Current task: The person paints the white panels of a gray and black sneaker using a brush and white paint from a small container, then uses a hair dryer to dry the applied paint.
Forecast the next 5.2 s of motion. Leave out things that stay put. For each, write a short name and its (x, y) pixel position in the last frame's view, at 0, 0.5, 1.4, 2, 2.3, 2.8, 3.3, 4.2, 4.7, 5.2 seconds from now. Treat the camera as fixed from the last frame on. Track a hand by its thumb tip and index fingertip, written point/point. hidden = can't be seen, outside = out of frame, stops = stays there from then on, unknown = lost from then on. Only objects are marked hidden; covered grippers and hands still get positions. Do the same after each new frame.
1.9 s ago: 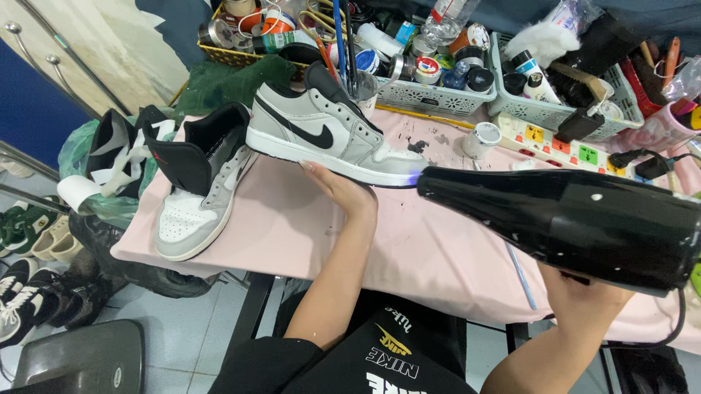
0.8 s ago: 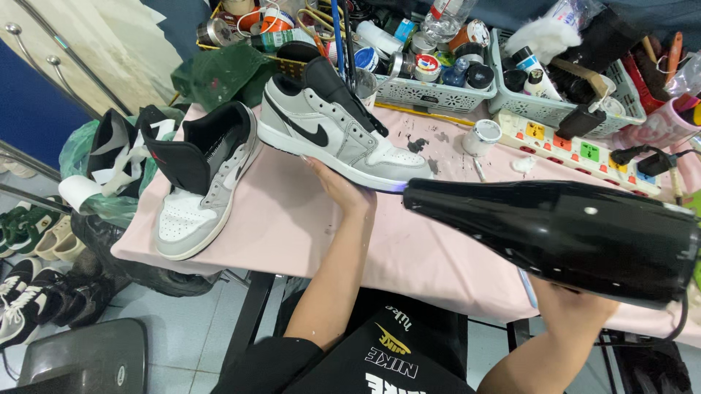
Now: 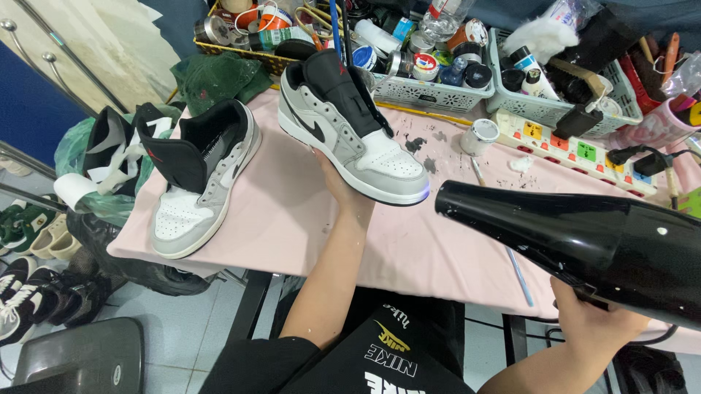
gray, white and black sneaker: (348, 134) (363, 138) (350, 144) (328, 133) (325, 133) (320, 131) (310, 121) (335, 130) (338, 137) (347, 138)
black hair dryer: (597, 247) (597, 251) (581, 242) (585, 259) (585, 258) (568, 252) (548, 236) (591, 222) (613, 199) (594, 198)
left hand: (314, 150)/(335, 125) (335, 142)/(372, 120) (333, 134)/(372, 108) (298, 161)/(318, 129) (296, 161)/(310, 132) (294, 171)/(300, 145) (309, 159)/(273, 153) (302, 158)/(316, 139) (306, 158)/(326, 130) (311, 154)/(339, 126)
right hand: (559, 273)/(598, 260) (551, 273)/(601, 260) (528, 258)/(574, 247) (535, 260)/(640, 273) (538, 259)/(637, 263) (518, 258)/(615, 259) (513, 245)/(579, 229) (560, 252)/(587, 246) (581, 234)/(594, 234) (529, 210)/(549, 201)

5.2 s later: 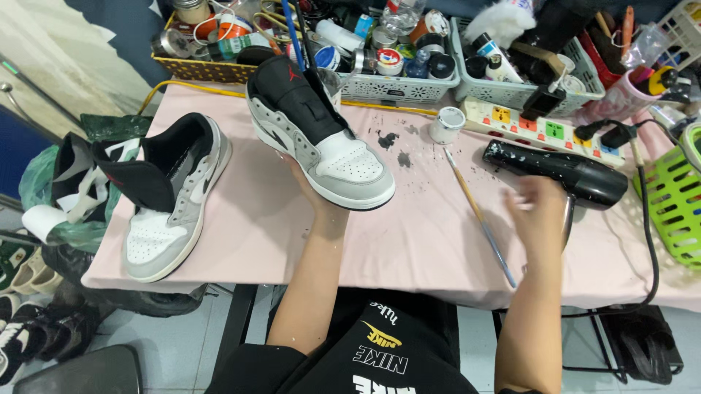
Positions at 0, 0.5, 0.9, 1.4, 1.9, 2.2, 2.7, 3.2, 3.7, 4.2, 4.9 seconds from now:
gray, white and black sneaker: (318, 139) (349, 130) (400, 115) (398, 120) (394, 122) (395, 122) (395, 117) (399, 115) (395, 115) (409, 127) (304, 116)
wooden paintbrush with blue end: (479, 216) (485, 206) (604, 131) (522, 96) (496, 95) (578, 74) (495, 101) (586, 90) (590, 147) (578, 220) (544, 197)
left hand: (283, 159)/(309, 128) (308, 135)/(339, 112) (362, 107)/(399, 96) (365, 106)/(398, 104) (362, 108)/(395, 106) (361, 109)/(393, 108) (361, 108)/(399, 103) (362, 113)/(411, 105) (361, 121)/(402, 109) (376, 128)/(395, 125) (288, 150)/(276, 134)
right hand: (504, 193)/(521, 182) (471, 199)/(481, 188) (555, 119)/(554, 110) (481, 105)/(486, 103) (467, 106)/(476, 107) (531, 79)/(528, 88) (468, 108)/(474, 105) (539, 93)/(530, 97) (565, 136)/(571, 147) (575, 199)/(588, 216) (519, 178)/(528, 191)

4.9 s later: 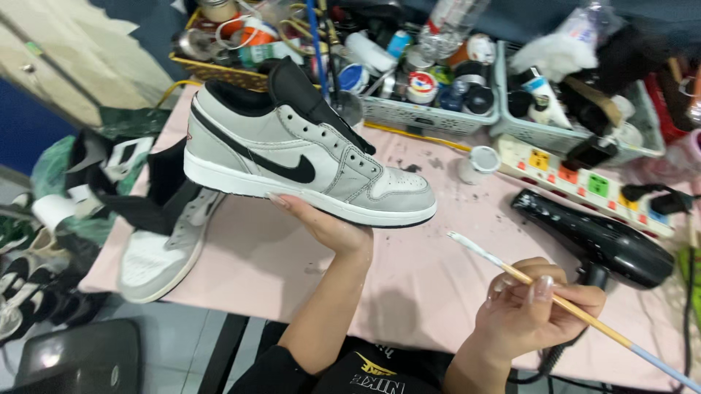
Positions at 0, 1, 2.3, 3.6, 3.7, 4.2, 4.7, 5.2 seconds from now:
gray, white and black sneaker: (307, 159) hidden (300, 177) hidden hidden hidden hidden (300, 179)
wooden paintbrush with blue end: (572, 310) (520, 301) (501, 319) (521, 316) (495, 321) (510, 316) (507, 316) (477, 321)
right hand: (544, 276)/(552, 290) (480, 263)/(501, 274) (459, 274)/(484, 281) (484, 276)/(508, 286) (460, 281)/(487, 288) (470, 272)/(496, 282) (476, 276)/(501, 286) (438, 278)/(464, 284)

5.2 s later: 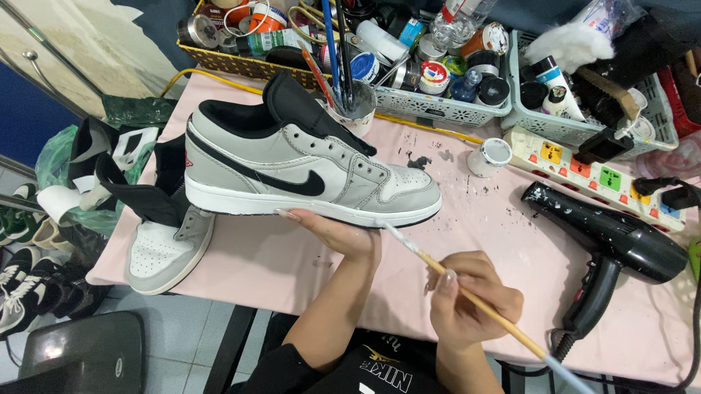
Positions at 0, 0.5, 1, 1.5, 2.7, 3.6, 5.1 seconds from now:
gray, white and black sneaker: (310, 169) (308, 169) (308, 169) (302, 169) (297, 192) (306, 194) (314, 194)
wooden paintbrush with blue end: (493, 313) (515, 310) (517, 309) (492, 323) (571, 366) outside outside
left hand: (290, 215)/(282, 185) (291, 218)/(276, 184) (294, 219)/(274, 189) (300, 218)/(269, 199) (268, 243)/(268, 201) (265, 242)/(280, 194) (269, 219)/(301, 172)
right hand: (453, 269)/(480, 275) (471, 262)/(496, 273) (476, 266)/(497, 275) (444, 273)/(468, 280) (520, 307)/(543, 323) (525, 334)/(552, 352) (501, 366)/(528, 375)

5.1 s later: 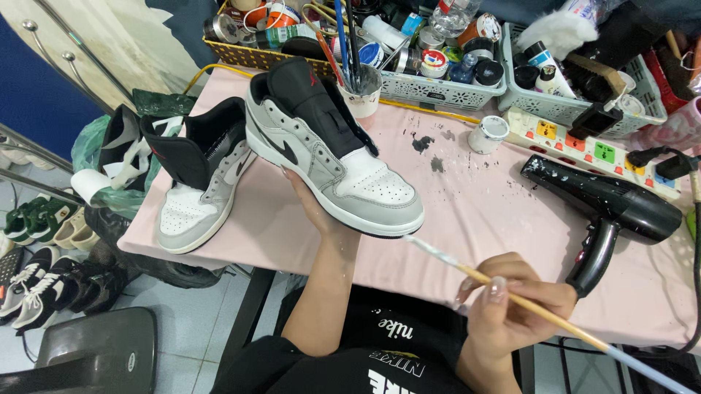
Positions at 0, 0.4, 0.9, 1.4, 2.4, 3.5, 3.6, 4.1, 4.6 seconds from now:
gray, white and black sneaker: (325, 154) (329, 156) (331, 155) (331, 154) (339, 156) (355, 160) (357, 162) hidden hidden
wooden paintbrush with blue end: (545, 314) (556, 306) (504, 322) (494, 321) (493, 320) (545, 305) (535, 310) (534, 310) (544, 303)
left hand: (286, 174)/(313, 137) (287, 170)/(317, 134) (287, 170)/(320, 134) (289, 170)/(322, 136) (300, 166)/(335, 137) (336, 154)/(381, 138) (337, 155)/(382, 140) unknown
right hand: (494, 273)/(518, 280) (498, 262)/(524, 272) (474, 283)/(499, 289) (456, 286)/(483, 289) (456, 284)/(485, 288) (496, 273)/(514, 278) (484, 279)/(504, 278) (479, 280)/(499, 279) (493, 265)/(512, 270)

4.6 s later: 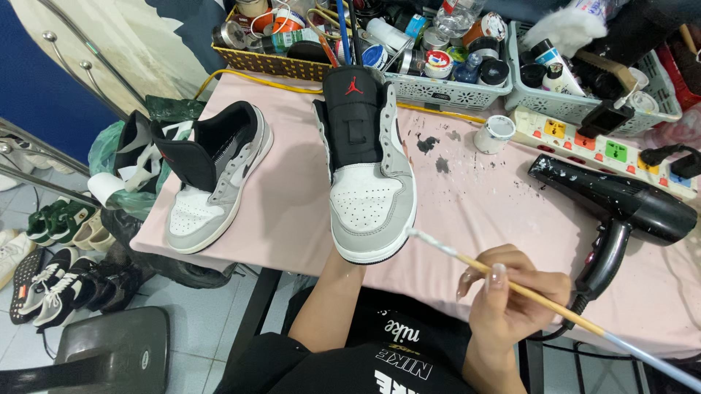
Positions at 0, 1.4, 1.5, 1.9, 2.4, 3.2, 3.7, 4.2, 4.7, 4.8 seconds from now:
wooden paintbrush with blue end: (550, 305) (532, 317) (523, 315) (534, 314) (479, 321) (522, 324) (521, 336) (529, 320) (480, 326) (478, 338)
right hand: (497, 267)/(516, 271) (477, 283)/(498, 283) (465, 281)/(487, 283) (468, 281)/(488, 280) (453, 289)/(468, 293) (472, 292)/(494, 289) (455, 303)/(477, 299) (460, 289)/(480, 286) (453, 294)/(470, 301) (450, 307)/(467, 309)

